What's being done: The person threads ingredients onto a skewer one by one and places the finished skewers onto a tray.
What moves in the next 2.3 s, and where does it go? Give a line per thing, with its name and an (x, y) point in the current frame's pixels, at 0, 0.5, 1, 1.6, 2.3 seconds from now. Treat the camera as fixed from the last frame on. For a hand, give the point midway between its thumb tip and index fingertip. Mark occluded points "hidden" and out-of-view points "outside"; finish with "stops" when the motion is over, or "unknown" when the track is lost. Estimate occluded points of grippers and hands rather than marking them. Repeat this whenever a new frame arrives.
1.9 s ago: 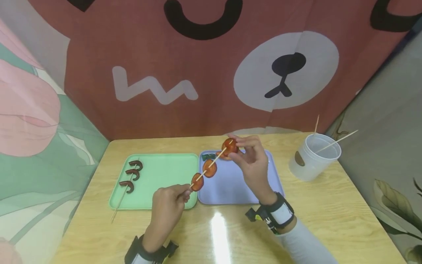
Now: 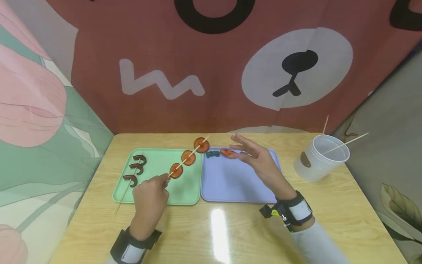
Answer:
wooden skewer with round orange slices: (188, 158) (153, 170) stops
round orange slice: (202, 144) (159, 160) stops
left hand: (167, 180) (144, 198) (141, 196) (143, 194) (156, 187)
right hand: (236, 145) (252, 156) (260, 158) (316, 126) (326, 124)

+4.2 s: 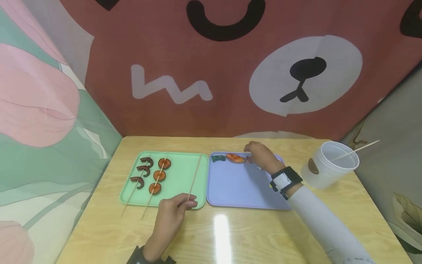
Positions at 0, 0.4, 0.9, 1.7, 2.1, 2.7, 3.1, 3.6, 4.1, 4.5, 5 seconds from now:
wooden skewer: (194, 180) (192, 181) (198, 184) (210, 181) (209, 181) (208, 178) (199, 181) (194, 182) (197, 182) (211, 176) (211, 174)
small green pepper piece: (249, 159) (248, 158) (247, 151) (229, 152) (222, 158) (203, 183) (194, 190) (189, 194) (192, 192) (203, 189) (204, 189)
orange toy chicken wing: (235, 158) (235, 158) (235, 158) (235, 158) (235, 158) (235, 158) (232, 157) (229, 156) (231, 144) (236, 129) (228, 133)
left hand: (199, 202) (197, 205) (202, 205) (208, 201) (207, 199) (210, 191) (201, 198) (196, 204) (198, 202) (208, 199) (208, 199)
right hand: (247, 157) (250, 162) (247, 152) (231, 154) (223, 161) (204, 186) (227, 161) (233, 156) (232, 144) (238, 127) (232, 131)

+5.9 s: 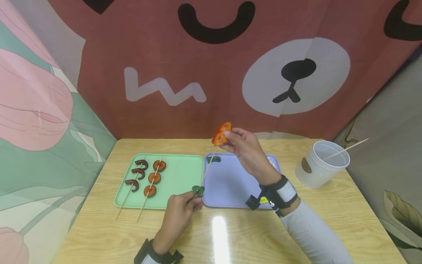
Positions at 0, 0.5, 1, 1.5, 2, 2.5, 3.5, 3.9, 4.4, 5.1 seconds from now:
wooden skewer: (205, 175) (203, 174) (199, 166) (195, 170) (190, 172) (194, 173) (198, 173) (197, 168) (190, 168) (167, 184)
small green pepper piece: (198, 190) (199, 187) (197, 178) (192, 183) (188, 185) (191, 186) (195, 186) (193, 180) (187, 181) (165, 193)
orange toy chicken wing: (222, 134) (210, 147) (200, 160) (196, 165) (192, 168) (196, 169) (200, 170) (198, 163) (190, 164) (169, 179)
long green pepper piece: (214, 159) (214, 159) (213, 159) (212, 158) (210, 159) (213, 142) (205, 143) (200, 146) (196, 147) (174, 168)
left hand: (204, 200) (206, 198) (204, 189) (198, 193) (194, 196) (196, 197) (200, 197) (199, 192) (191, 194) (168, 203)
right hand: (225, 132) (214, 146) (203, 158) (215, 157) (214, 161) (214, 144) (208, 147) (204, 148) (207, 144) (227, 149)

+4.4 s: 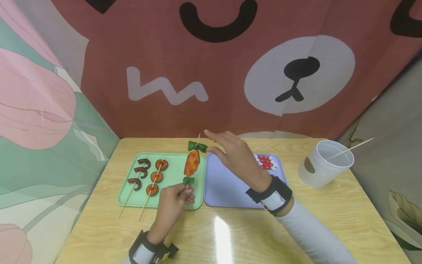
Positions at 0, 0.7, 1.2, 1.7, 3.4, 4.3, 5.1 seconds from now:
wooden skewer: (191, 167) (168, 183) stops
wooden skewer: (349, 149) (349, 149) (349, 149) (349, 149) (371, 120) (225, 160) (213, 162)
small green pepper piece: (189, 180) (167, 192) (166, 191) (167, 191) hidden (165, 192) (165, 192)
orange toy chicken wing: (192, 163) (171, 178) stops
long green pepper piece: (197, 147) (175, 167) stops
left hand: (193, 193) (170, 202) (166, 202) (166, 202) (197, 180) (218, 187) (207, 191)
right hand: (208, 143) (228, 149) (229, 153) (245, 148) (384, 109) (255, 148) (267, 169)

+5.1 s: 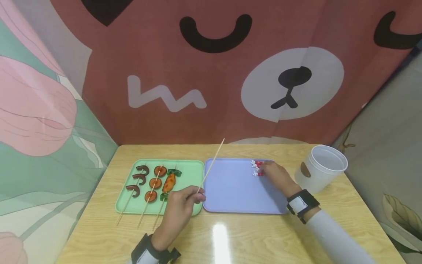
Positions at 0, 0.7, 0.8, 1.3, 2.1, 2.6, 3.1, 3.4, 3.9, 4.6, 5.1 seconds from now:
wooden skewer: (211, 167) (220, 175) (220, 175) (219, 175) (217, 174) (215, 157) (204, 155) (196, 157) (196, 158) (208, 165) (216, 170)
red and white toy food piece: (260, 173) (246, 142) (242, 138) (236, 141) (230, 144) (208, 166) (198, 169) (190, 172) (191, 172) (200, 178) (208, 183)
red and white toy food piece: (258, 167) (258, 167) (258, 167) (258, 167) (258, 167) (258, 167) (258, 167) (258, 167) (259, 167) (252, 154) (237, 141)
right hand: (264, 174) (248, 146) (245, 143) (238, 145) (232, 148) (210, 169) (219, 160) (257, 164) (264, 171) (253, 157) (238, 145)

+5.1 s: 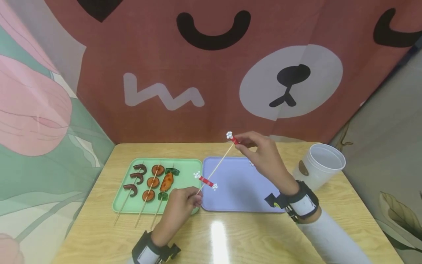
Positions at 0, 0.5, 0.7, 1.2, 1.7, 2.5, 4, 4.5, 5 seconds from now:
wooden skewer: (214, 169) (214, 170) (214, 170) (212, 169) (210, 162) (207, 156) (205, 171) (212, 172) (212, 170)
red and white toy food piece: (206, 182) (205, 182) (205, 182) (204, 180) (205, 175) (202, 169) (198, 183) (203, 185) (204, 183)
red and white toy food piece: (235, 141) (232, 140) (230, 141) (228, 144) (213, 154) (206, 161) (202, 177) (210, 179) (210, 176)
red and white toy food piece: (257, 162) (257, 162) (257, 162) (257, 162) (257, 162) hidden (242, 147) (231, 142) (226, 143)
left hand: (203, 198) (202, 198) (202, 199) (202, 196) (204, 193) (200, 187) (196, 202) (200, 202) (203, 202)
right hand: (237, 144) (235, 143) (233, 144) (227, 147) (214, 156) (230, 151) (243, 148) (232, 143) (228, 145)

